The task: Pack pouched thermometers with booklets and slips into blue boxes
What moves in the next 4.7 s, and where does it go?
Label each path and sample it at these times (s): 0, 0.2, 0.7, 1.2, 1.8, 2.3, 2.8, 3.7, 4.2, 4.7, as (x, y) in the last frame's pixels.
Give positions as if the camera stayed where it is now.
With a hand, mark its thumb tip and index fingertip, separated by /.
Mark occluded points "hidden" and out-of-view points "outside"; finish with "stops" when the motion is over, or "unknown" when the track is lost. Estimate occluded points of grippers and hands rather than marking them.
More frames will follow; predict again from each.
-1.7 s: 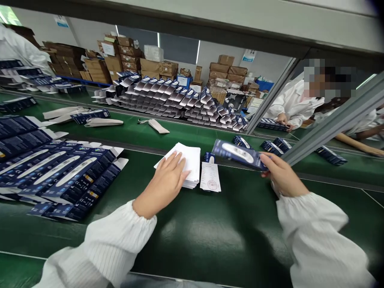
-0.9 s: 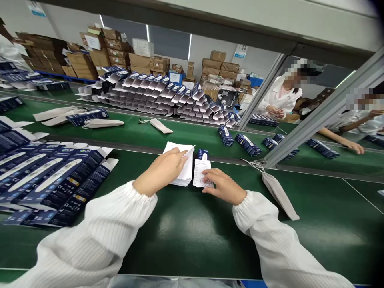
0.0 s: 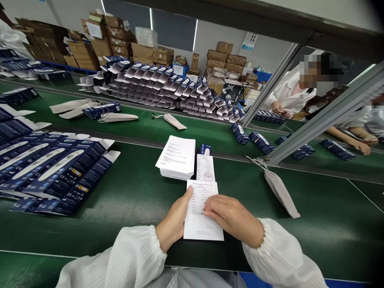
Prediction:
white instruction booklet: (203, 211) (205, 210) (208, 205) (211, 200) (224, 239) (234, 244) (169, 205) (134, 214) (164, 192) (231, 177)
white slip with red stamp: (202, 203) (203, 199) (203, 196) (203, 194) (230, 239) (243, 265) (140, 229) hidden hidden hidden
thermometer in grey drawstring pouch: (174, 122) (174, 122) (178, 120) (229, 152) (250, 195) (318, 260) (169, 212) (114, 212) (145, 193) (232, 183)
blue thermometer box: (67, 166) (67, 166) (67, 166) (67, 166) (67, 166) (67, 166) (67, 166) (67, 166) (98, 166) (190, 184)
left hand: (197, 188)/(207, 192) (205, 194)/(209, 193) unknown
right hand: (205, 212)/(208, 218) (206, 204)/(210, 210) (183, 130)/(185, 127) (247, 164)/(239, 153) (250, 198)/(244, 184) (275, 224)/(261, 199) (183, 199)/(197, 168) (145, 211)/(147, 193) (165, 192)/(175, 173) (228, 168)/(225, 157)

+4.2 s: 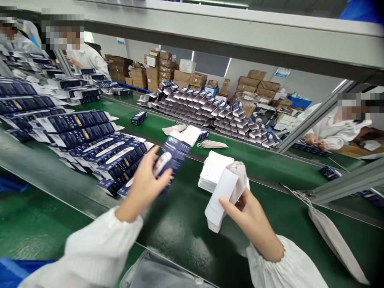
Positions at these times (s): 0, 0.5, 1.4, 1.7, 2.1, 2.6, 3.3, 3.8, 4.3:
white instruction booklet: (222, 196) (292, 196) (258, 192) hidden hidden hidden hidden hidden hidden
thermometer in grey drawstring pouch: (231, 190) (315, 194) (301, 188) (258, 200) (254, 202) hidden hidden hidden hidden
blue thermometer box: (163, 163) (240, 196) (245, 203) (240, 203) (245, 202) (249, 208) (246, 206) (293, 157) (295, 153)
left hand: (172, 173)/(165, 153) (240, 210)/(231, 181) (255, 209)/(254, 187) (251, 214)/(248, 187) (235, 204)/(234, 184) (243, 215)/(252, 206) (237, 216)/(248, 214) (226, 166)/(224, 149) (219, 139)/(216, 139)
right hand: (220, 197)/(224, 183) (289, 188)/(279, 178) (278, 198)/(285, 173) (256, 204)/(248, 203) (257, 199)/(244, 185) (252, 217)/(252, 199) (261, 221)/(252, 215) (315, 165)/(308, 163) (279, 158)/(280, 155)

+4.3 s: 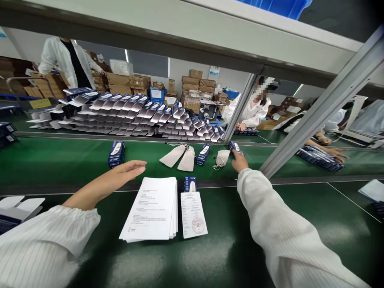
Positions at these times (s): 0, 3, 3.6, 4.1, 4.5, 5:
left hand: (147, 168)/(149, 164) outside unknown
right hand: (225, 156)/(225, 153) outside outside outside outside outside

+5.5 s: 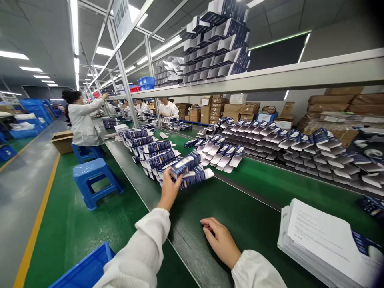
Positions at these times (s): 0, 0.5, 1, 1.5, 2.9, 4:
blue thermometer box: (184, 165) (167, 148) (163, 148) stops
bunch of open blue boxes: (219, 153) (219, 153) (219, 153) (219, 153) (263, 155) (281, 162)
left hand: (179, 173)/(170, 165) (165, 155)/(157, 148) (177, 159)/(174, 150) (208, 158)/(206, 155) (238, 149)/(239, 154) (255, 151)/(265, 157)

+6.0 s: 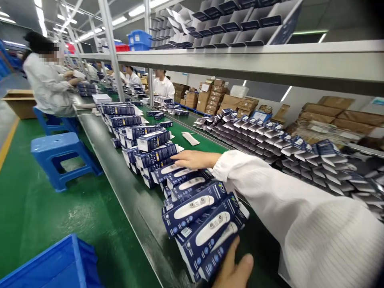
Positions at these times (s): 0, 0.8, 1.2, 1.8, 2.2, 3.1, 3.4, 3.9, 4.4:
bunch of open blue boxes: (198, 216) (193, 190) stops
white instruction booklet: (336, 255) (336, 255) (322, 256) (316, 248) outside outside outside outside outside
left hand: (250, 260)/(238, 242) (323, 256)/(320, 244) outside outside unknown
right hand: (175, 166)/(171, 162) outside outside outside outside outside outside outside outside

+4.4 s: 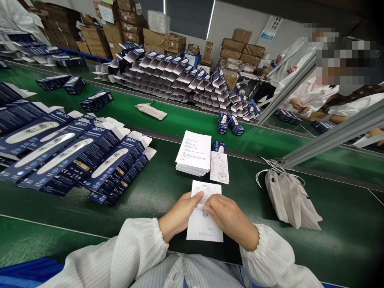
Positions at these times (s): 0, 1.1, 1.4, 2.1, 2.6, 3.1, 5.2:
white instruction booklet: (205, 211) hidden hidden (226, 223) (223, 223) (283, 255) hidden
white slip with red stamp: (205, 198) hidden hidden (230, 218) (226, 218) (275, 249) hidden
thermometer in grey drawstring pouch: (151, 111) (158, 111) (203, 111) (283, 187) (271, 209) (321, 233) hidden
right hand: (205, 207)/(209, 215) (168, 120)/(168, 118) (211, 119)/(213, 119) (275, 198)/(277, 184) (260, 211)/(264, 196) (296, 224)/(280, 206) unknown

